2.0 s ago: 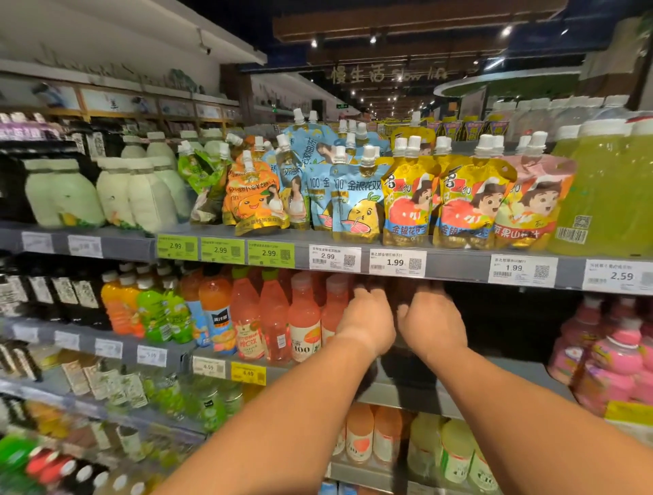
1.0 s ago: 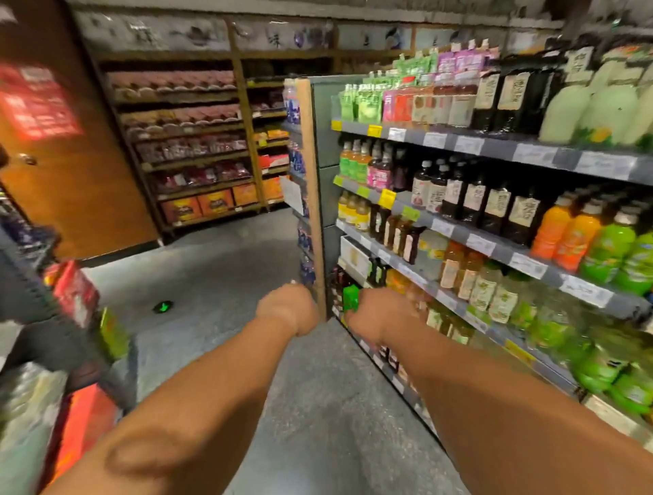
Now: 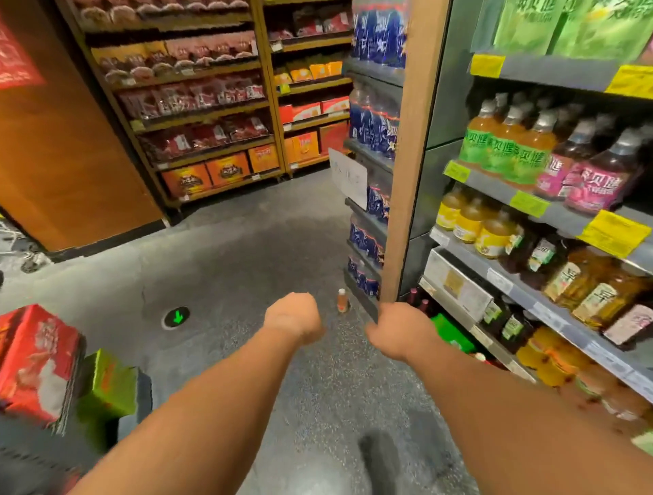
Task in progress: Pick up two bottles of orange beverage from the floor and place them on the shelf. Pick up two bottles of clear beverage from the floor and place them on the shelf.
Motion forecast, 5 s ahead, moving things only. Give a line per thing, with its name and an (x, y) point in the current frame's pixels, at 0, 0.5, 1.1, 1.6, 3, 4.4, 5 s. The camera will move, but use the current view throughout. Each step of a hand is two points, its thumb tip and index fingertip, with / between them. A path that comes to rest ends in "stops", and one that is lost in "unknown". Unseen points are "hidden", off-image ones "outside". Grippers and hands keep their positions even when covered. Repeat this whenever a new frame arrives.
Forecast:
orange drink bottle with white cap: (342, 301) (342, 301) (342, 301) (339, 304) (572, 329) hidden hidden
left hand: (309, 323)/(305, 328) (308, 254)/(302, 254) (313, 291)/(307, 291) (315, 292)/(316, 291) (550, 249)/(555, 243) unknown
right hand: (366, 325)/(378, 324) (334, 253)/(339, 255) (329, 288)/(339, 283) (341, 296)/(340, 290) (595, 258)/outside unknown

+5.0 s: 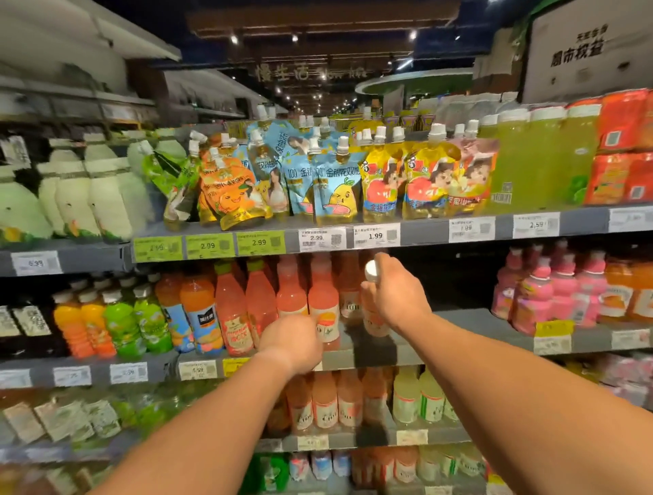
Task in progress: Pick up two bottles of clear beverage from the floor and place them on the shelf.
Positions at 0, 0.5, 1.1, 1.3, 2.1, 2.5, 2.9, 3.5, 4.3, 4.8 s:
orange drink bottle with white cap: (373, 307) (354, 308) (351, 303) stops
left hand: (317, 339)/(317, 330) (324, 335)/(319, 330) (320, 380)/(310, 370) (332, 491)/(322, 473) outside outside outside outside outside outside
right hand: (367, 279)/(377, 274) (356, 278)/(362, 284) (412, 349)/(423, 342) (429, 460)/(440, 447) outside outside outside outside outside outside

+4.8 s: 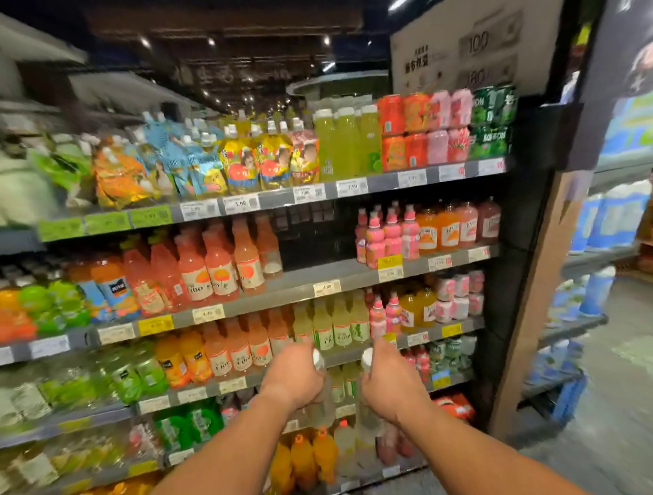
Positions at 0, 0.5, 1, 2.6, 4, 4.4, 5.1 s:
clear drink bottle with white cap: (321, 393) (316, 299) (307, 247) (297, 234) hidden hidden hidden
clear drink bottle with white cap: (367, 393) (343, 300) (332, 242) (313, 230) hidden hidden hidden
left hand: (322, 368)/(314, 354) (319, 276)/(305, 266) (308, 243)/(300, 231) (296, 240)/(292, 240) (356, 473)/(346, 465) outside outside
right hand: (369, 372)/(371, 351) (336, 285)/(341, 266) (340, 247)/(330, 225) (315, 229)/(317, 226) (406, 480)/(403, 468) outside outside

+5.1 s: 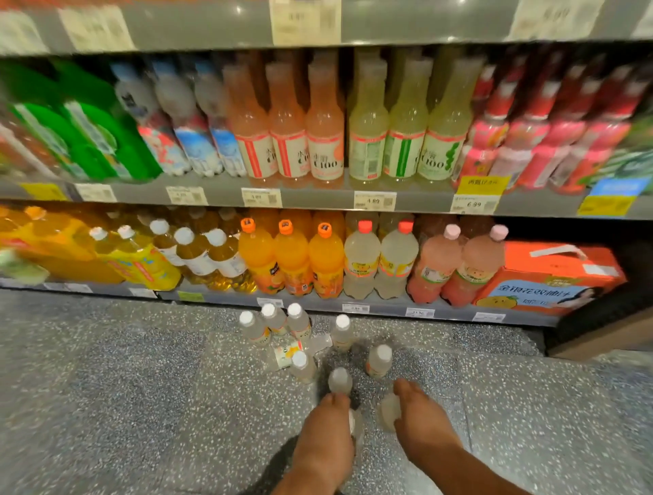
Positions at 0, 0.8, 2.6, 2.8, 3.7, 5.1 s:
clear drink bottle with white cap: (340, 382) (340, 382) (340, 382) (340, 382) (340, 382) (271, 294)
clear drink bottle with white cap: (379, 361) (379, 361) (379, 361) (379, 361) (379, 361) (358, 305)

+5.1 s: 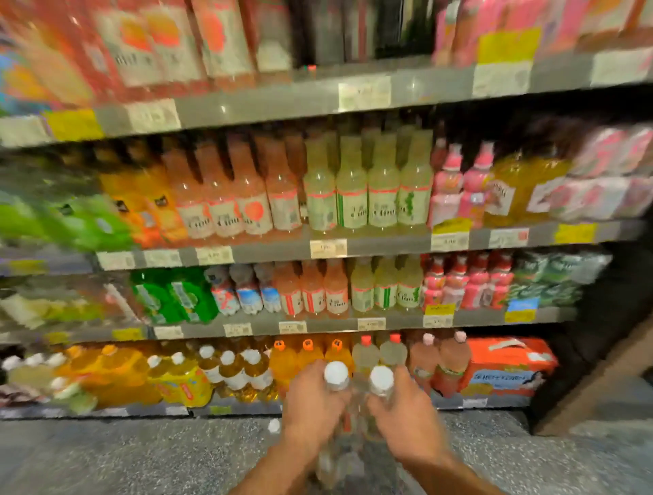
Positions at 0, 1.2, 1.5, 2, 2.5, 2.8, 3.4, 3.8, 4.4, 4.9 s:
clear drink bottle with white cap: (338, 408) outside outside (328, 23) outside stops
clear drink bottle with white cap: (379, 408) outside outside outside outside stops
clear drink bottle with white cap: hidden hidden hidden hidden hidden (321, 463) (321, 463) (321, 463) (326, 460) (317, 418)
clear drink bottle with white cap: (351, 425) (351, 425) (351, 425) (351, 425) (351, 425) (351, 425) (351, 425) (351, 425) (351, 424) (355, 406)
left hand: (354, 385)/(339, 381) outside unknown
right hand: (368, 390)/(382, 380) outside unknown

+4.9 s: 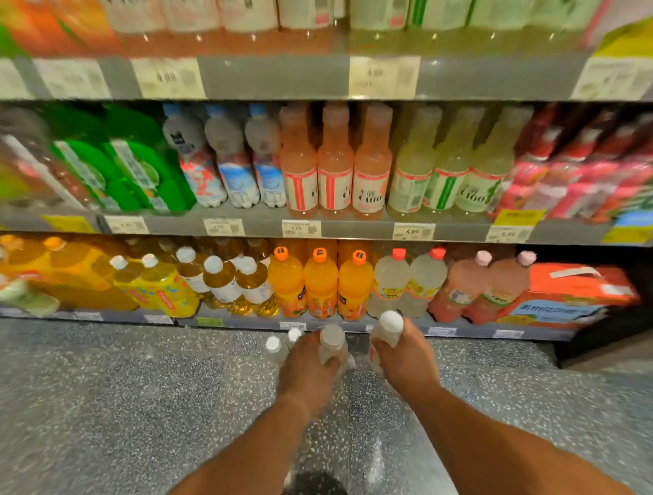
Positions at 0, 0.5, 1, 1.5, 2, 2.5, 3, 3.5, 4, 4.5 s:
clear drink bottle with white cap: (333, 349) hidden hidden hidden outside outside outside outside hidden hidden
clear drink bottle with white cap: (385, 339) hidden hidden hidden outside outside outside outside hidden hidden

